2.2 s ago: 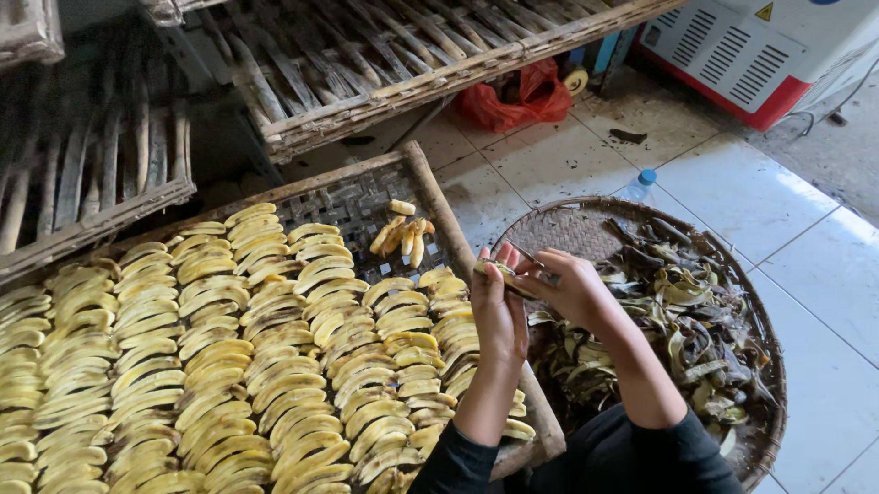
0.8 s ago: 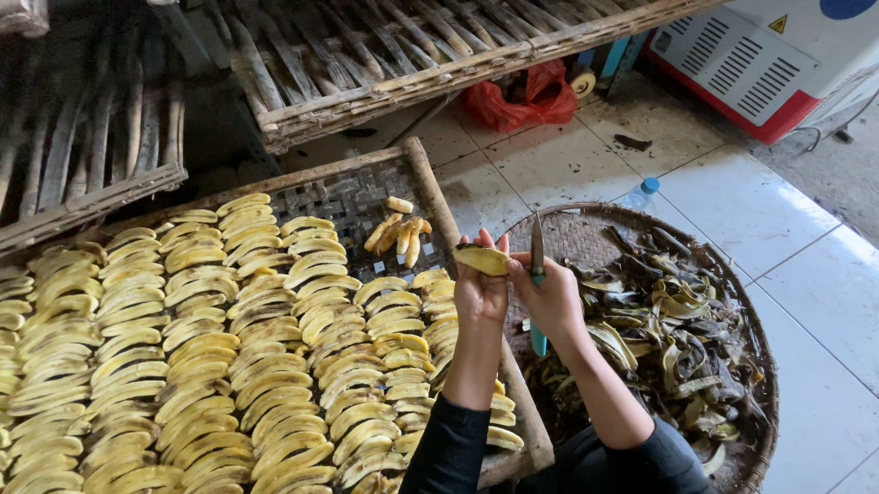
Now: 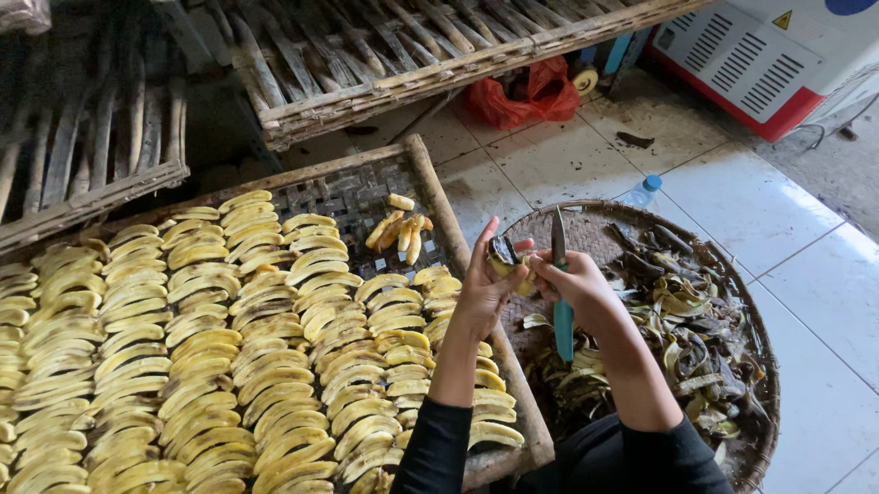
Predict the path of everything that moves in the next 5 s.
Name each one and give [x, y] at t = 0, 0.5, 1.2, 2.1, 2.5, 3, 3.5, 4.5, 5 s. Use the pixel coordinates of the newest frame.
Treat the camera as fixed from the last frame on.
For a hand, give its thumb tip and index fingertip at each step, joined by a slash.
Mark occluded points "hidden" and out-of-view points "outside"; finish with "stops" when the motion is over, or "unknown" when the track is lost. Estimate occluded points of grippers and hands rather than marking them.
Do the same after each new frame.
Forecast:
knife with teal handle: [560, 281] hidden hidden [566, 303] [504, 267] [449, 237] hidden hidden hidden
small whole banana: [508, 265] [490, 289] [462, 303] [465, 326] [437, 342] [386, 324] [359, 302] [374, 202] [374, 201]
left hand: [522, 271]/[497, 225] [475, 258]/[483, 256] [434, 258]/[450, 275] [451, 293]/[475, 275] [445, 313]/[461, 309] [383, 293]/[412, 286] [340, 280]/[347, 271] [357, 260]/[344, 256] [396, 259]/[384, 252]
right hand: [533, 260]/[527, 268] [556, 267]/[561, 249] [498, 327]/[490, 293] [500, 283]/[493, 254] [477, 344]/[459, 317] [410, 226]/[407, 225] [377, 196]/[390, 197] [388, 189]/[399, 189] [499, 216]/[520, 209]

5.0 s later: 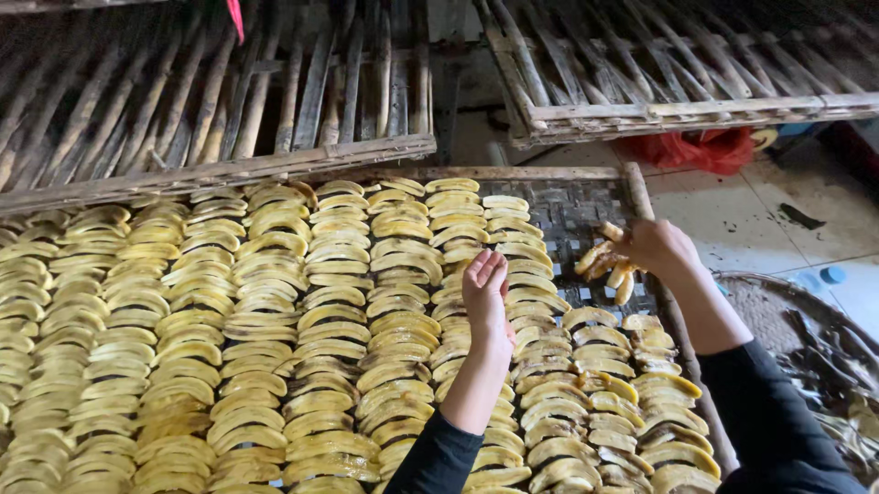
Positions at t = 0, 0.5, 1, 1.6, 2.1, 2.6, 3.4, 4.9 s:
knife with teal handle: hidden hidden [684, 304] [649, 322] [607, 343] [663, 349] [660, 335] hidden
slender peeled banana piece: [625, 287] [641, 283] [648, 281] [544, 303] [553, 303] [554, 304] [561, 317] [458, 250]
left hand: [503, 262]/[488, 251] [532, 270]/[522, 259] [556, 276]/[552, 268] [510, 271]/[532, 257] [522, 269]/[535, 264] [534, 269]/[547, 268] [530, 265]/[559, 254] [469, 241]/[481, 234]
right hand: [610, 246]/[632, 245] [627, 287]/[648, 290] [638, 288]/[651, 297] [558, 312]/[565, 291] [569, 328]/[567, 293] [571, 318]/[565, 286] [570, 290]/[574, 270] [476, 248]/[478, 239]

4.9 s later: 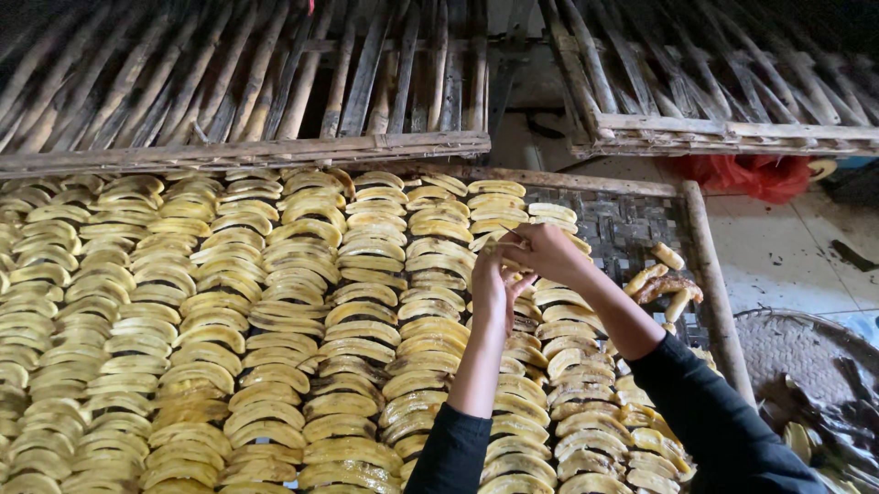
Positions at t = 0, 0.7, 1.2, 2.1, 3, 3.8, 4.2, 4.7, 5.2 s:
knife with teal handle: hidden [555, 180] [604, 204] [706, 255] [578, 304] [658, 334] [651, 328] [682, 304] [596, 202]
slender peeled banana piece: [505, 254] [515, 259] [515, 274] hidden hidden hidden hidden hidden hidden
short peeled banana chunk: [669, 255] [669, 255] [669, 255] hidden [540, 289] [553, 285] [554, 282] [555, 291] [547, 301]
left hand: [496, 244]/[509, 237] [508, 241]/[505, 232] [494, 253]/[493, 243] [505, 259]/[506, 249] [513, 256]/[533, 249] [521, 255]/[539, 257] [518, 256]/[546, 249] [552, 260]/[566, 255] [538, 270]/[539, 265]
right hand: [503, 252]/[505, 243] [530, 188]/[547, 192] [518, 228]/[529, 208] [628, 198]/[632, 198] [549, 306]/[563, 261] [558, 294]/[561, 269] [555, 281]/[569, 255] [579, 281]/[562, 244] [567, 209]/[578, 198]

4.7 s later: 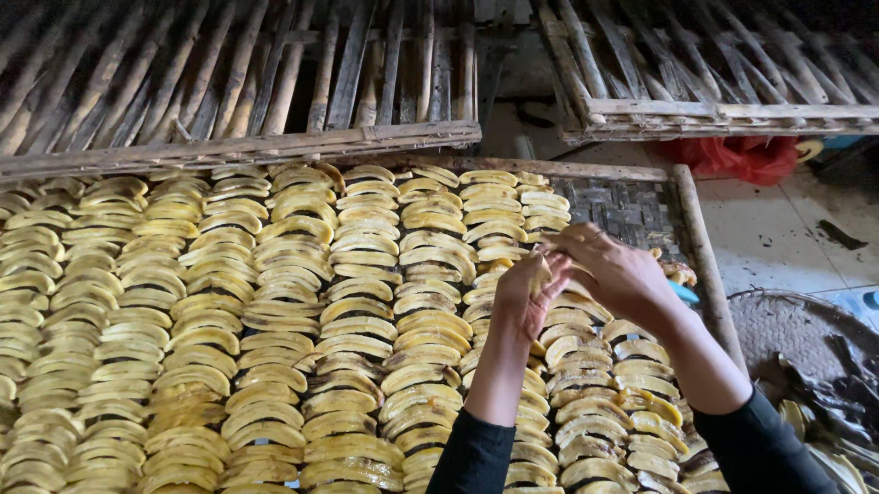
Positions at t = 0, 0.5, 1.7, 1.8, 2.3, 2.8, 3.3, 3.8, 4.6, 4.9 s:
knife with teal handle: [670, 287] [585, 189] [614, 247] [610, 243] [655, 277] [704, 314] [672, 378] [627, 396] [571, 387] [606, 375]
short peeled banana chunk: [540, 274] [531, 286] [579, 214] [578, 213] [590, 213] stops
peeled banana piece: [675, 284] [675, 284] [675, 284] [675, 284] [674, 285] [666, 288] [607, 352] [570, 384] [579, 383] [571, 373]
left hand: [543, 248]/[556, 243] [529, 259]/[529, 254] [506, 251]/[495, 238] [507, 254]/[496, 243] [527, 268]/[522, 256] [599, 278]/[604, 279] [575, 309]/[586, 296] [522, 334]/[541, 320] [517, 327]/[533, 312] [510, 324]/[527, 306]
right hand: [569, 268]/[551, 232] [556, 198]/[567, 185] [575, 208]/[585, 222] [572, 210]/[584, 220] [669, 262]/[695, 274] [648, 291]/[675, 301] [650, 327]/[656, 302] [596, 374]/[597, 359] [571, 396]/[562, 345] [567, 372]/[554, 325]

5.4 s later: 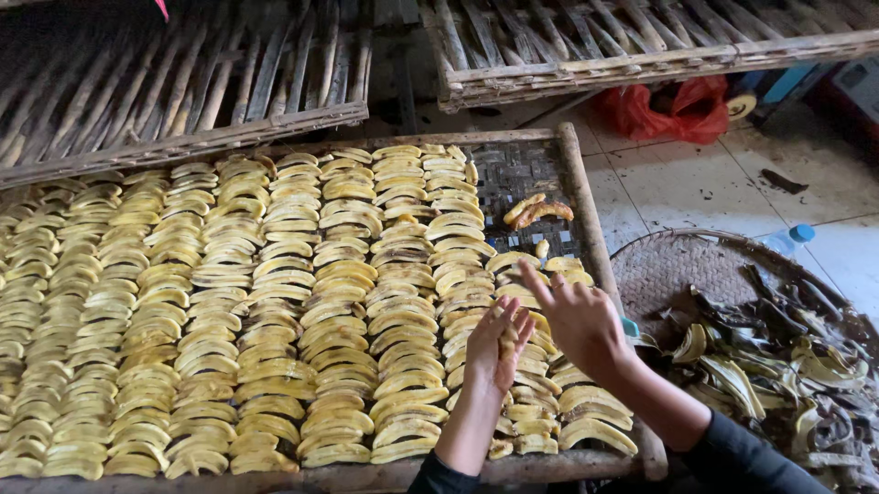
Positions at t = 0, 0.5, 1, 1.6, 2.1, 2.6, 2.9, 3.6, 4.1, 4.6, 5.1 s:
knife with teal handle: [621, 324] [557, 289] [572, 247] [572, 235] [611, 219] [502, 242] [506, 246] [574, 226] [572, 246] [592, 351] [583, 377]
peeled banana piece: [508, 333] [543, 321] [497, 306] [538, 257] [581, 236] hidden hidden hidden hidden hidden hidden
curved browned banana: [545, 210] [545, 210] [545, 210] [545, 210] [545, 210] [545, 210] [545, 210] [548, 222] [554, 212] [528, 289] [516, 302]
left hand: [501, 308]/[503, 294] [536, 306]/[527, 282] [491, 296]/[485, 275] [525, 241]/[512, 221] [540, 259]/[553, 254] [442, 233]/[438, 213] [426, 239]/[415, 224] [516, 248]/[511, 228] [501, 257]/[520, 254] [479, 274]/[519, 274] [458, 294]/[488, 290]
right hand: [549, 304]/[532, 258] [544, 304]/[557, 299] [561, 262]/[566, 253] [540, 240]/[546, 247] [582, 225]/[593, 231] [491, 254]/[489, 235] [503, 261]/[504, 251] [565, 243]/[571, 218] [548, 257]/[542, 229] [557, 364]/[560, 323] [576, 386]/[568, 324]

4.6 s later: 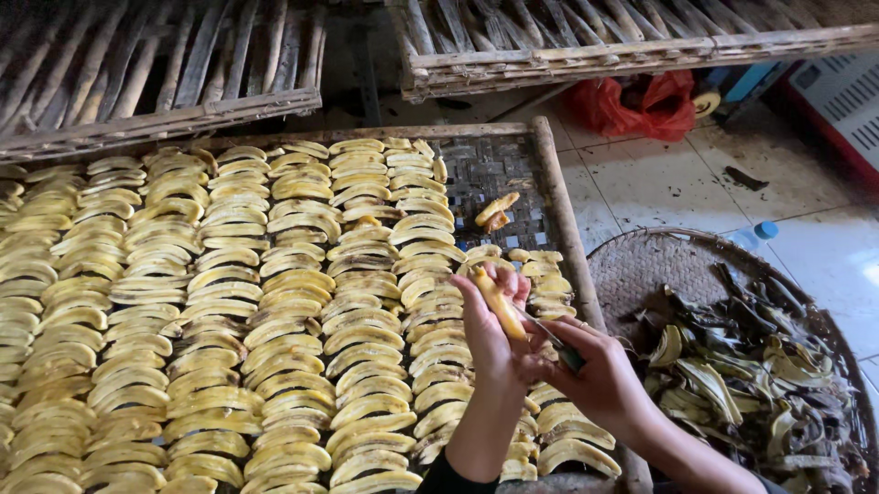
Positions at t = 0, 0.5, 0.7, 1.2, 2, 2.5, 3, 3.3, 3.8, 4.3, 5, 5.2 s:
knife with teal handle: [563, 351] [556, 379] [541, 380] [573, 356] [621, 319] [548, 313] [500, 234] [517, 227] [545, 225] [539, 213] [589, 239] [587, 253]
curved browned banana: [499, 303] [485, 319] [477, 323] [506, 337] [526, 343] [514, 338] [444, 339] [457, 314] [527, 246] [538, 255] stops
left hand: [448, 275]/[489, 274] [426, 296]/[458, 292] [414, 299]/[452, 286] [465, 298]/[481, 308] [509, 304]/[528, 288] [516, 307]/[536, 312] [430, 311]/[452, 295] [424, 290]/[429, 270] [438, 247]/[435, 237] [434, 273]/[424, 259] [430, 285]/[424, 272] [429, 288]/[423, 276]
right hand: [528, 366]/[531, 323] [549, 389]/[539, 326] [545, 395]/[521, 339] [550, 372]/[533, 324] [567, 316]/[562, 274] [540, 329]/[529, 308] [490, 251]/[493, 232] [486, 239]/[497, 231] [529, 248]/[534, 236] [523, 231]/[527, 220] [565, 248]/[569, 229] [568, 262]/[579, 245]

